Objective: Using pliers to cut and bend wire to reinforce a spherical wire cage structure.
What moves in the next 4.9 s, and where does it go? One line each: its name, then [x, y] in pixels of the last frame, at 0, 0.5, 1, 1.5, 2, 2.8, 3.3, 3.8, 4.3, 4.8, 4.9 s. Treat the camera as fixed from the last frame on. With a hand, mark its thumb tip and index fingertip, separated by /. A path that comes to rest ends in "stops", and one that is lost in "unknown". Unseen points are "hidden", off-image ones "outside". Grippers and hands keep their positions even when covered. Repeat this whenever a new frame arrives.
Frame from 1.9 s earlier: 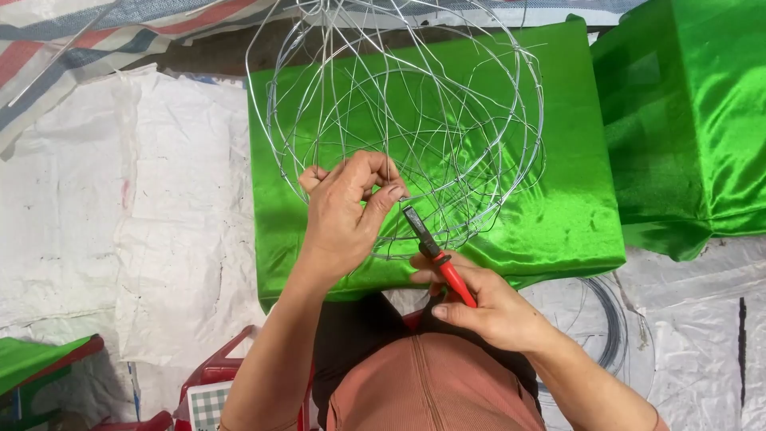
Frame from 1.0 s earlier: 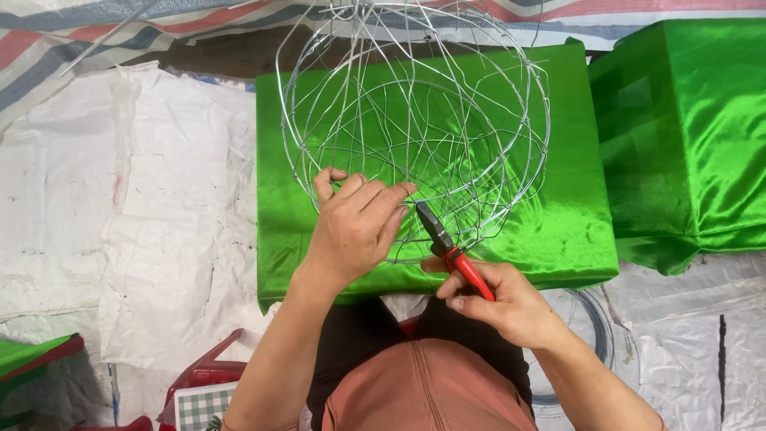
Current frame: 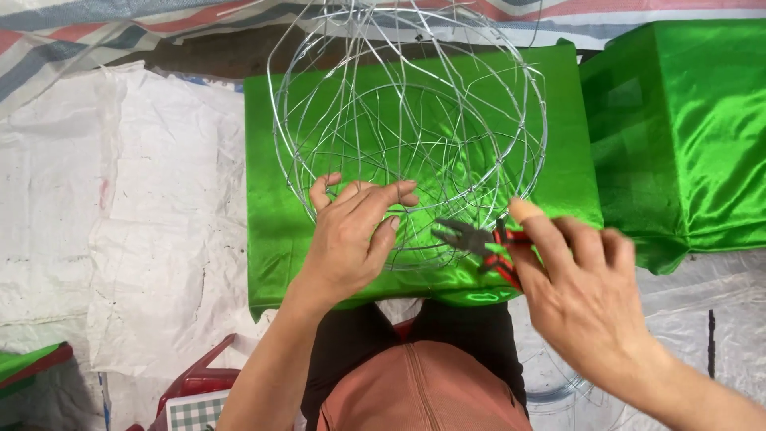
spherical wire cage: [408, 132] [407, 139] [409, 136] [409, 131] [414, 142] [412, 150] [405, 162] [408, 165] [404, 160] [416, 166] [416, 166]
red-handled pliers: [493, 245] [474, 215] [472, 216] [473, 214] [582, 216] [549, 274] stops
left hand: [391, 221]/[411, 189] [399, 208]/[407, 202] [404, 209]/[411, 206] [409, 205]/[414, 199] [421, 202]/[425, 188] [422, 197]/[422, 199] [428, 204]/[427, 209] [434, 205]/[435, 207] [376, 212]/[376, 186] [380, 255]/[367, 212] [406, 201]/[385, 132]
right hand: [524, 260]/[519, 252] [491, 217]/[491, 170] [521, 211]/[522, 203] [519, 200]/[529, 224] [576, 247]/[579, 223] [463, 118]/[465, 65] [372, 55]/[364, 4] [421, 18]/[398, 30] [461, 90]/[473, 22] [452, 218]/[454, 188] [426, 208]/[441, 161]

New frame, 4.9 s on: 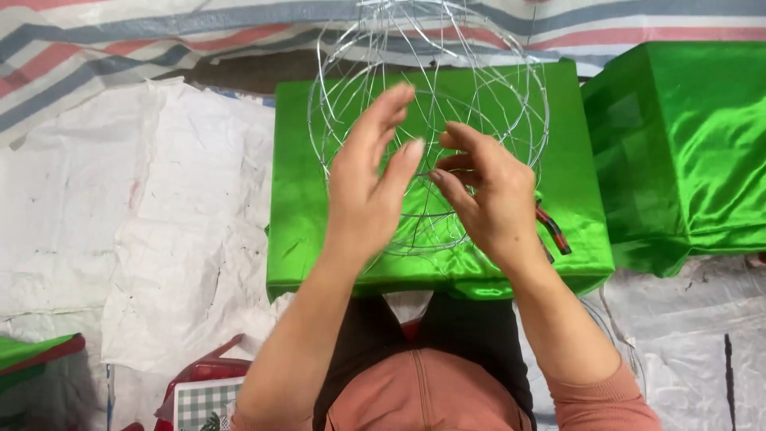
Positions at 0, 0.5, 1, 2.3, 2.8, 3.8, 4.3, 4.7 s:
left hand: [420, 144]/[404, 89] [426, 65]/[445, 87] [438, 56]/[451, 84] [441, 159]/[424, 151] [425, 161]/[423, 151] [384, 218]/[381, 195] [417, 177]/[413, 164] [418, 175]/[423, 165]
right hand: [436, 171]/[450, 126] [440, 161]/[438, 148] [432, 162]/[432, 141] [411, 124]/[420, 106] [419, 124]/[398, 105] [465, 254]/[463, 241] [423, 220]/[430, 168] [414, 219]/[424, 177]

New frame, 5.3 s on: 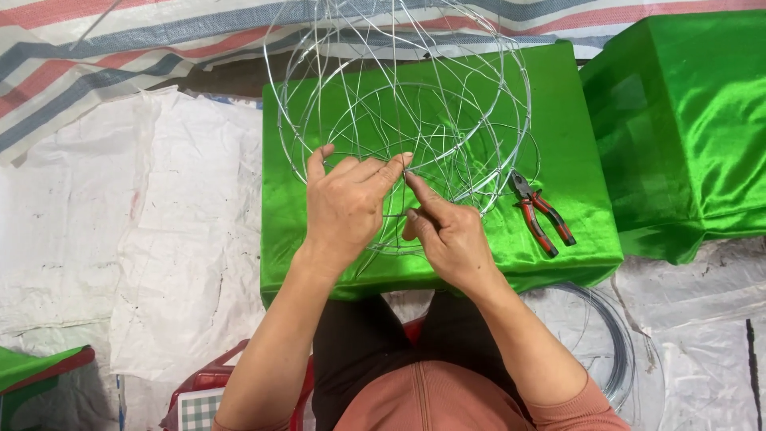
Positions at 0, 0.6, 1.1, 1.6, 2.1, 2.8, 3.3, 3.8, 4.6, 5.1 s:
left hand: [385, 171]/[404, 162] [379, 156]/[385, 134] [416, 167]/[404, 138] [411, 193]/[416, 153] [417, 181]/[420, 168] [330, 196]/[328, 170] [338, 265]/[320, 251] [431, 233]/[435, 217] [442, 205]/[431, 196] [434, 199]/[426, 183]
right hand: [413, 214]/[403, 176] [411, 213]/[406, 191] [383, 204]/[418, 143] [390, 205]/[421, 147] [396, 203]/[417, 144] [488, 208]/[509, 176] [479, 239]/[490, 219] [463, 225]/[467, 206] [434, 218]/[437, 205] [449, 238]/[462, 229]

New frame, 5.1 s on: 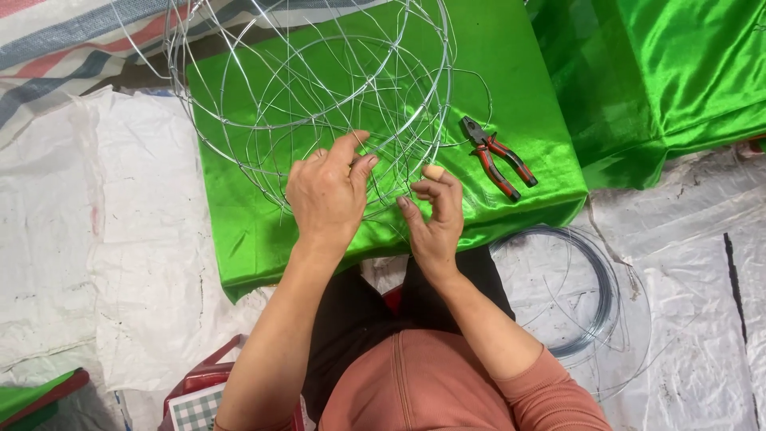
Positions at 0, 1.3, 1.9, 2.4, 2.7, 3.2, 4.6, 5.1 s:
left hand: [374, 157]/[364, 142] [303, 129]/[290, 98] [323, 117]/[317, 138] [330, 115]/[325, 146] [318, 113]/[316, 147] [339, 118]/[332, 137] [289, 219]/[258, 209] [328, 239]/[314, 217]
right hand: [401, 197]/[413, 186] [335, 95]/[344, 71] [308, 23]/outside [246, 23]/outside [243, 16]/outside [290, 7]/outside [423, 187]/[440, 160] [413, 199]/[421, 179]

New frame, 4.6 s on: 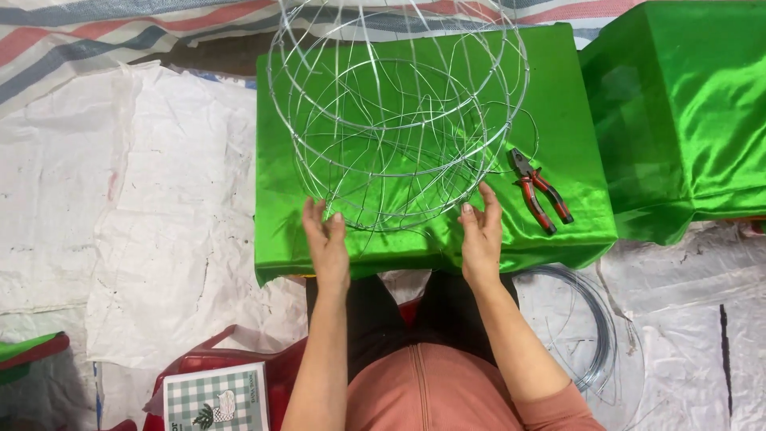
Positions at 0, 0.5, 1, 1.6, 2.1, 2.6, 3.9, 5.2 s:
spherical wire cage: [397, 102] [397, 102] [389, 102] [388, 108] [383, 103] [394, 84] [389, 85] [395, 88]
left hand: [337, 213]/[307, 199] [370, 239]/[359, 216] [391, 212]/[402, 200] [385, 251]/[389, 235] [408, 210]/[407, 208] [401, 163]/[405, 172] [403, 183]/[387, 181] [437, 227]/[430, 231]
right hand: [468, 206]/[486, 185] [454, 217]/[463, 199] [496, 168]/[494, 153] [458, 251]/[462, 233] [447, 247]/[441, 243] [465, 238]/[444, 225] [534, 263]/[528, 231] [463, 133]/[457, 124]

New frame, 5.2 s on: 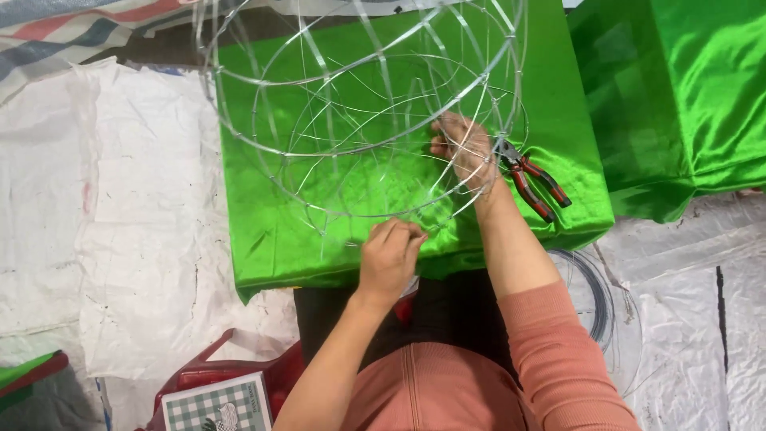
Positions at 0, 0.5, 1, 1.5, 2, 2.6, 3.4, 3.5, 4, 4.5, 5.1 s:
spherical wire cage: [365, 90] [364, 97] [363, 106] [363, 106] [363, 106] [363, 106] [345, 103] [345, 111] [343, 111] [326, 106] [336, 80]
loose loop of thin wire: [497, 120] [497, 120] [497, 120] [497, 120] [497, 120] [497, 120] [497, 120] [497, 120] [497, 120] [477, 144] [522, 108]
left hand: [427, 234]/[420, 237] [429, 237]/[419, 209] [366, 263]/[364, 245] [336, 246]/[330, 231] [341, 245]/[339, 233] [265, 192]/[251, 173] [269, 174]/[246, 144] [275, 183]/[255, 158] [282, 195]/[264, 170] [253, 189]/[260, 182] [280, 192]/[264, 172]
right hand: [448, 121]/[441, 111] [505, 154]/[479, 148] [501, 146]/[504, 132] [480, 190]/[486, 188] [439, 237]/[436, 225] [542, 119]/[541, 102] [478, 71]/[473, 73] [468, 80]/[467, 88] [478, 91]/[470, 101] [511, 114]/[514, 114] [539, 123]/[545, 107]

